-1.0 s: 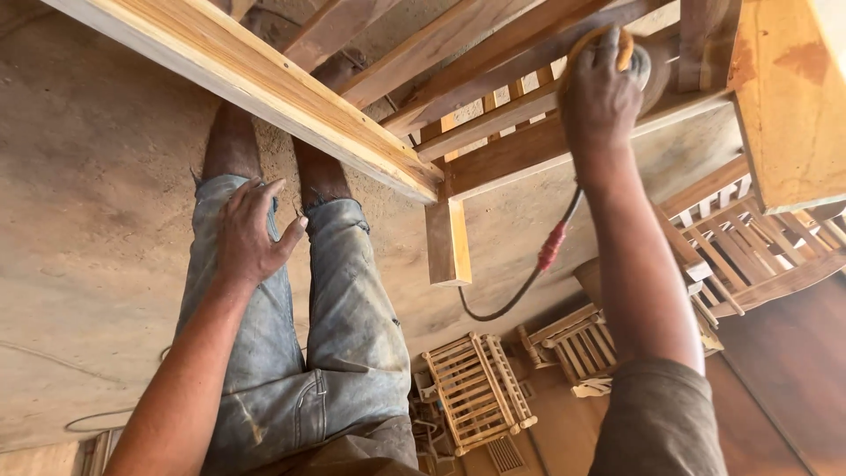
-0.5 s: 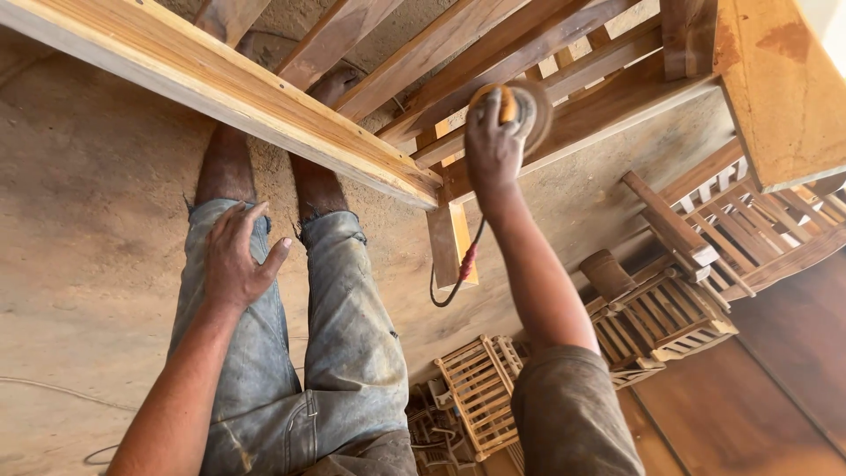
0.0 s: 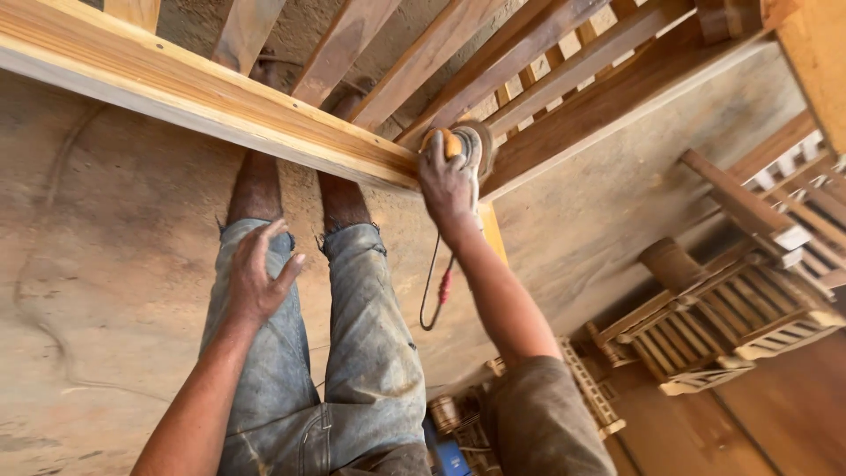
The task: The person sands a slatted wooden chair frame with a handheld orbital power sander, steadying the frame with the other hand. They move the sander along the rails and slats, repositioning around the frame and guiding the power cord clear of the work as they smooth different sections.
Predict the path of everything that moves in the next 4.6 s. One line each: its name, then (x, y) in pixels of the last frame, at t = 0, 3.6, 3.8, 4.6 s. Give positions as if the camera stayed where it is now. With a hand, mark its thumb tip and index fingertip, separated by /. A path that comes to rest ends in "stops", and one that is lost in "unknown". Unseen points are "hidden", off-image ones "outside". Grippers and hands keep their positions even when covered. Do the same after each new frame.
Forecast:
orange and grey orbital sander: (464, 153) (480, 118) (568, 48) (516, 31)
grey sander cord with red tape: (443, 288) (454, 275) (492, 231) (439, 248)
left hand: (305, 254)/(282, 220) (488, 78)/(440, 62) (576, 5)/outside outside
right hand: (439, 172)/(430, 150) outside outside outside

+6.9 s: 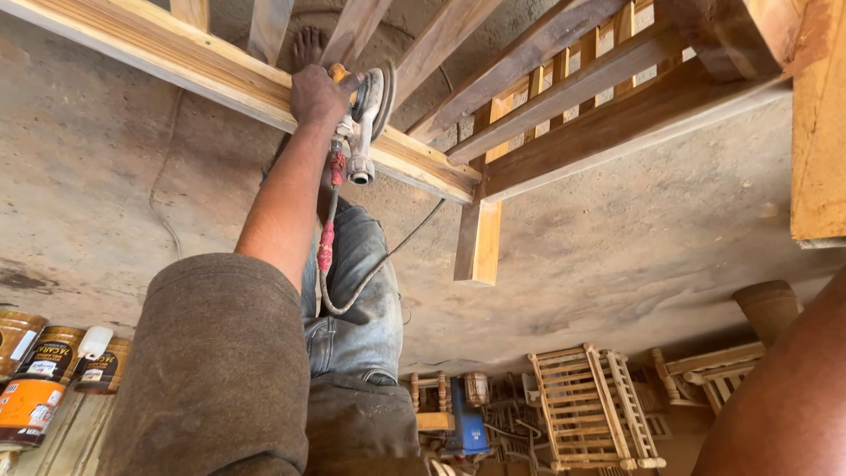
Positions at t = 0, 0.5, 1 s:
orange and grey orbital sander: (362, 108) (364, 102) outside
grey sander cord with red tape: (326, 258) (340, 246) (365, 177)
left hand: (364, 77)/(323, 83) (364, 67)/(326, 74) outside

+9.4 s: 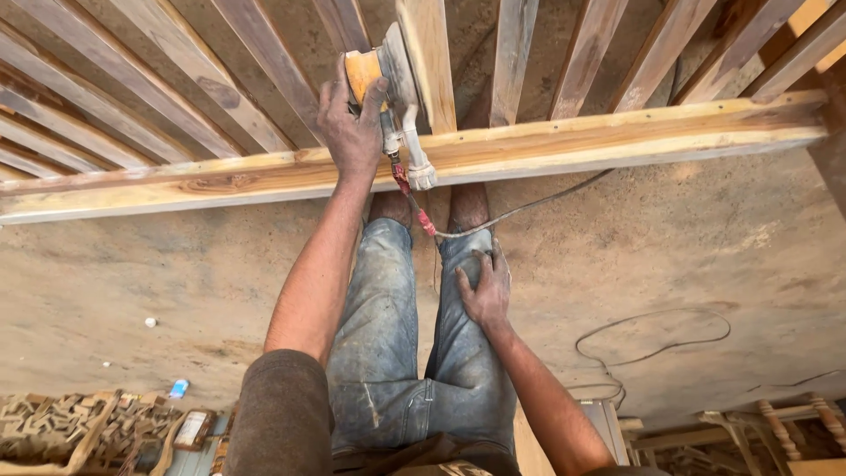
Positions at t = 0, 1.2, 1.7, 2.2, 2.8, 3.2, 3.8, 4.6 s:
orange and grey orbital sander: (390, 99) (331, 137) outside outside (271, 23) (313, 90) (347, 142) (301, 190)
grey sander cord with red tape: (434, 231) (387, 285) (276, 255) (313, 246) (305, 269) (320, 304) (339, 329) (326, 380)
left hand: (387, 86)/(343, 61) (307, 108)/(306, 117) outside outside outside (288, 46)/(272, 63) (333, 117)/(319, 129) (280, 171)/(259, 177)
right hand: (458, 272)/(476, 251) (458, 262)/(482, 235) (418, 250)/(444, 227) (393, 249)/(421, 230) (394, 254)/(420, 232) (399, 258)/(424, 234) (401, 267)/(424, 241) (417, 380)/(408, 317)

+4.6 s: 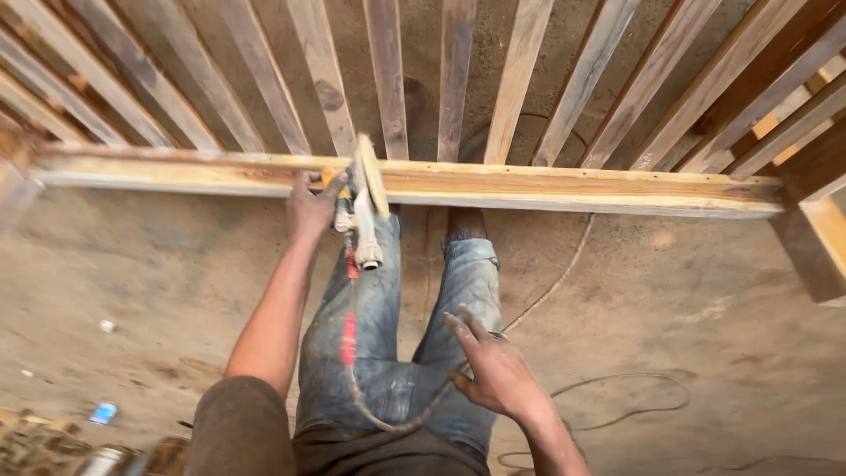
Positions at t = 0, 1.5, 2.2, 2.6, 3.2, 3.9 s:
orange and grey orbital sander: (360, 196) (329, 115) (331, 17) outside (338, 31) (344, 97)
grey sander cord with red tape: (352, 377) (297, 302) (314, 235) (313, 224) (348, 234) (350, 264)
left hand: (349, 175)/(323, 179) (330, 195)/(293, 110) (356, 108)/(286, 23) (348, 73)/outside (368, 101)/(296, 31) (367, 160)/(313, 95)
right hand: (454, 376)/(452, 315) (320, 208)/(321, 208) (326, 123)/(326, 133) (321, 88)/(316, 111) (344, 116)/(342, 132) (342, 176)/(342, 179)

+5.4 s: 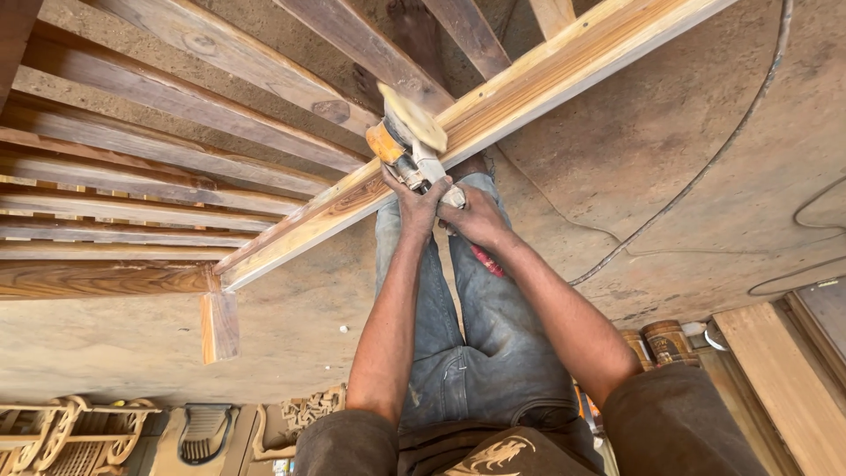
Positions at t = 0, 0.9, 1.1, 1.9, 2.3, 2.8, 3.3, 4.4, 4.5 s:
orange and grey orbital sander: (407, 139) (227, 46) (230, 43) (194, 85) (303, 113) (376, 149) (232, 108) (388, 143) (372, 148)
grey sander cord with red tape: (492, 264) (389, 238) (386, 237) (359, 248) (410, 262) (459, 274) (371, 259) (473, 273) (457, 289)
left hand: (448, 181)/(384, 158) (300, 115)/(211, 81) (307, 112)/(208, 69) (276, 123)/(184, 105) (371, 160)/(277, 142) (419, 188)/(360, 166) (275, 117)/(256, 103) (432, 179)/(377, 163) (417, 184)/(354, 162)
right hand: (440, 208)/(442, 201) (291, 165)/(316, 131) (291, 157)/(312, 113) (261, 168)/(271, 165) (359, 191)/(364, 194) (407, 214)/(410, 220) (260, 162)/(276, 178) (417, 207)/(424, 215) (403, 216)/(408, 221)

